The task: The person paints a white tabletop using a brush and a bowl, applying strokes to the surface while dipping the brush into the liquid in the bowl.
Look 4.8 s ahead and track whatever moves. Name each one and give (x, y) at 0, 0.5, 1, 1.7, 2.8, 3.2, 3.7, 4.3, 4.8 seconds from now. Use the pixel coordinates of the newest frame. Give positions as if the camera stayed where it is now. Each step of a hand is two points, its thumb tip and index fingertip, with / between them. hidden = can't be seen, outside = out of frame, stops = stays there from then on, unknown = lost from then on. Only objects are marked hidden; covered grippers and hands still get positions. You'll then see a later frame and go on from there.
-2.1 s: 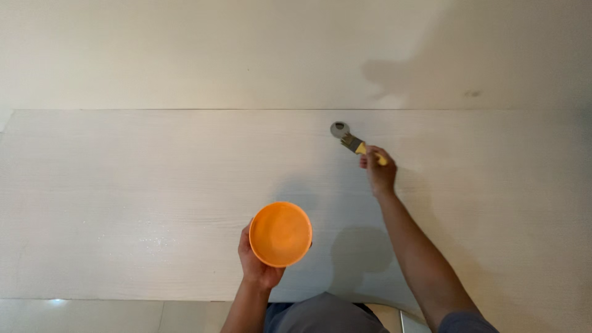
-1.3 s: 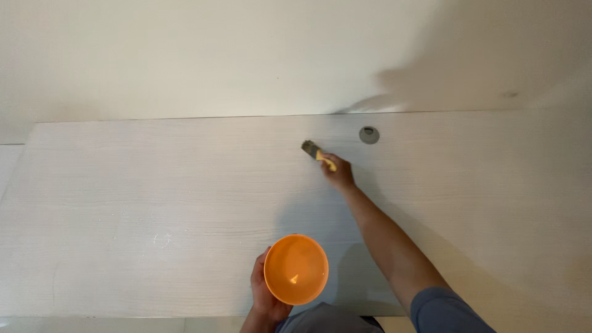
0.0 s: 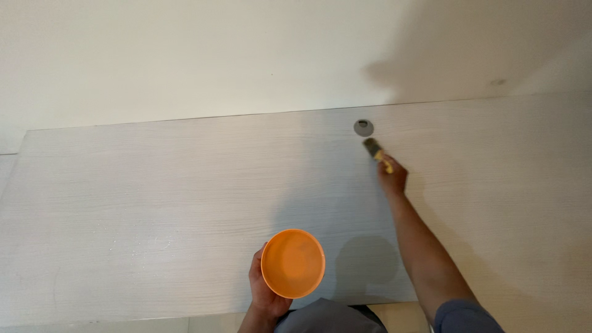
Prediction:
orange plastic bowl: (293, 264) (297, 267) (298, 270) (299, 270) (295, 270) (297, 270) (300, 274) (299, 291) (296, 322)
paintbrush with wooden handle: (379, 155) (345, 161) (365, 165) (318, 170) (336, 171) (351, 170) (376, 173) (346, 183) (360, 187)
left hand: (265, 248)/(287, 241) (268, 249)/(290, 242) (271, 252)/(292, 246) (270, 252)/(291, 245) (266, 253)/(289, 245) (269, 254)/(291, 246) (271, 256)/(294, 248) (268, 276)/(291, 265) (264, 306)/(288, 295)
right hand: (382, 161)/(385, 154) (339, 171)/(341, 165) (368, 172)/(370, 165) (321, 180)/(323, 172) (333, 182)/(335, 173) (352, 177)/(354, 171) (369, 182)/(374, 176) (349, 192)/(349, 185) (357, 197)/(360, 189)

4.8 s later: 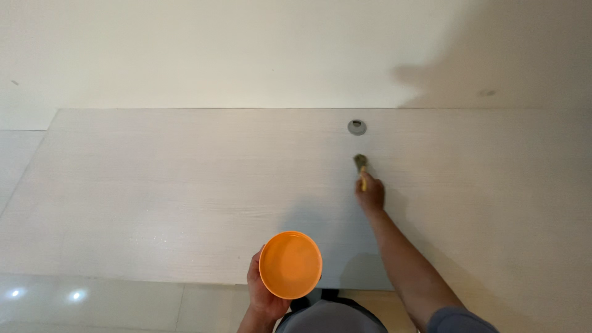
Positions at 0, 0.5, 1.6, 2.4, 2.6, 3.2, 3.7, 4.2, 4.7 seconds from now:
orange plastic bowl: (290, 265) (290, 276) (290, 274) (288, 278) (288, 280) (299, 293) (300, 302) (300, 310) (298, 316)
paintbrush with wooden handle: (363, 171) (358, 176) (364, 184) (329, 192) (372, 190) (337, 199) (373, 204) (342, 207) (360, 214)
left hand: (264, 249)/(285, 242) (262, 259)/(285, 254) (263, 256)/(285, 250) (261, 260)/(282, 254) (261, 263)/(283, 257) (270, 274)/(296, 269) (272, 278)/(298, 275) (272, 291)/(294, 285) (270, 298)/(293, 290)
right hand: (359, 180)/(362, 174) (358, 182)/(361, 176) (365, 193)/(368, 186) (330, 202)/(333, 194) (373, 199)/(377, 192) (336, 208)/(339, 200) (373, 212)/(376, 205) (340, 216)/(343, 208) (363, 222)/(366, 214)

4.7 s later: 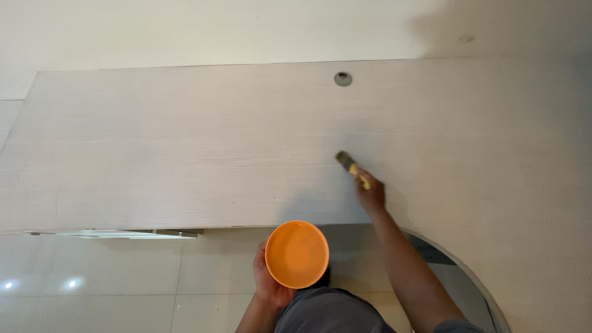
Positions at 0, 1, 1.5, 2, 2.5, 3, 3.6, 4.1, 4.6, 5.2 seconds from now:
orange plastic bowl: (297, 254) (300, 259) (298, 262) (297, 261) (298, 261) (299, 266) stops
paintbrush with wooden handle: (353, 169) (329, 175) (375, 178) (323, 183) (385, 183) (316, 189) (373, 188) (320, 195) (397, 192) (327, 199)
left hand: (270, 240)/(292, 232) (274, 243)/(297, 237) (272, 245)/(293, 240) (272, 244)/(293, 239) (273, 245)/(294, 239) (274, 248)/(296, 244) stops
right hand: (356, 176)/(358, 170) (331, 181)/(332, 175) (373, 186)/(377, 179) (326, 193)/(326, 185) (380, 191)/(386, 183) (320, 199)/(320, 191) (370, 195)/(375, 188) (323, 203)/(323, 196) (395, 197)/(401, 193) (330, 207)/(331, 201)

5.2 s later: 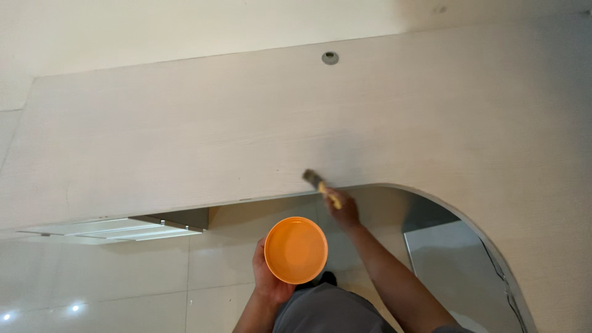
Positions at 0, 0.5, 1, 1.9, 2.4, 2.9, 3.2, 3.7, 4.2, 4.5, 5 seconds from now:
orange plastic bowl: (296, 251) (294, 246) (296, 248) (296, 232) (295, 226) (296, 222) (298, 218) (298, 207) (302, 189) (304, 179) (300, 167)
paintbrush with wooden handle: (322, 187) (388, 174) (315, 179) (307, 173) (389, 157) (307, 163) (351, 151) (348, 148) (338, 136) (387, 128) (311, 130)
left hand: (269, 237)/(291, 230) (267, 232)/(288, 225) (269, 232)/(291, 225) (270, 216)/(293, 208) (269, 208)/(293, 203) (269, 208)/(294, 200) (271, 202)/(294, 196) (273, 191)/(296, 185) (277, 174)/(297, 169) (279, 166)/(301, 161) (276, 153)/(296, 148)
right hand: (325, 195)/(327, 189) (381, 181)/(388, 174) (320, 188)/(320, 180) (309, 185)/(310, 175) (386, 164)/(393, 160) (309, 176)/(309, 167) (353, 160)/(356, 153) (344, 159)/(349, 151) (341, 143)/(343, 137) (383, 135)/(389, 131) (313, 139)/(314, 132)

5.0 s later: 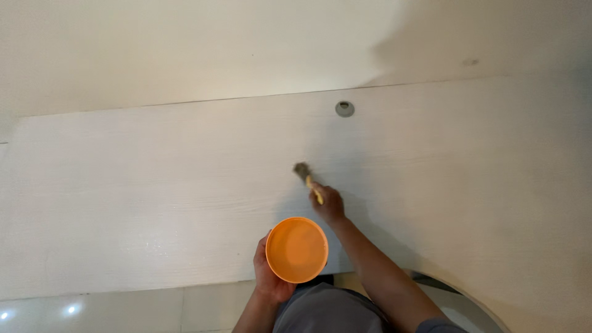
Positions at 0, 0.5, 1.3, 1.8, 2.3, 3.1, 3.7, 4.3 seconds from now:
orange plastic bowl: (297, 250) (292, 226) (302, 213) (298, 208) (295, 206) (294, 204) stops
paintbrush with wooden handle: (309, 181) (371, 163) (331, 158) (370, 147) (336, 139) (354, 122) (308, 119) (333, 112)
left hand: (271, 232)/(293, 227) (267, 211)/(288, 205) (278, 197)/(296, 191) (274, 191)/(295, 185) (269, 191)/(292, 186) (268, 189)/(289, 184) (266, 191)/(285, 186) (265, 188)/(283, 183)
right hand: (311, 192)/(312, 183) (374, 170)/(378, 165) (334, 167)/(335, 159) (363, 157)/(371, 148) (337, 146)/(341, 139) (349, 130)/(353, 124) (311, 126)/(314, 120) (326, 118)/(331, 111)

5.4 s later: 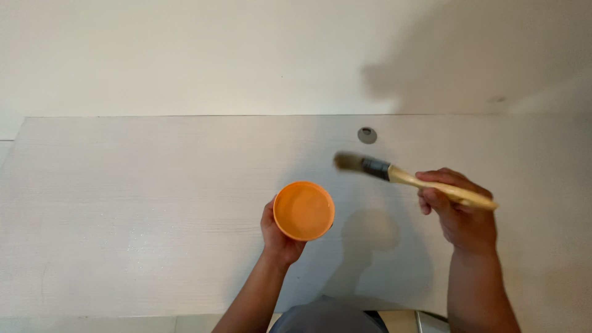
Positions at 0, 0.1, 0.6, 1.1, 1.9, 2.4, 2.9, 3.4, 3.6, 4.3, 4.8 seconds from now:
orange plastic bowl: (303, 211) (309, 209) (328, 219) (326, 229) (327, 230) (314, 232) (293, 266) (291, 261) (291, 259) (293, 248) (296, 246)
paintbrush with wooden handle: (400, 175) (394, 196) (381, 232) (410, 252) (438, 243) (438, 175) (349, 173) (379, 176) (337, 167) (357, 150) (348, 144)
left hand: (275, 199)/(298, 189) (279, 196)/(303, 187) (296, 202)/(328, 194) (294, 210)/(326, 204) (294, 211)/(327, 205) (282, 215)/(305, 210) (265, 251)/(284, 244) (263, 242)/(284, 236) (263, 241)/(284, 235) (266, 231)/(286, 227) (271, 228)/(287, 226)
right hand: (426, 189)/(421, 175) (420, 207)/(415, 187) (397, 247)/(395, 234) (436, 263)/(434, 253) (477, 255)/(475, 249) (471, 179)/(465, 184) (358, 177)/(358, 172) (377, 183)/(380, 178) (335, 174)/(337, 169) (352, 154)/(354, 151) (352, 148)/(350, 145)

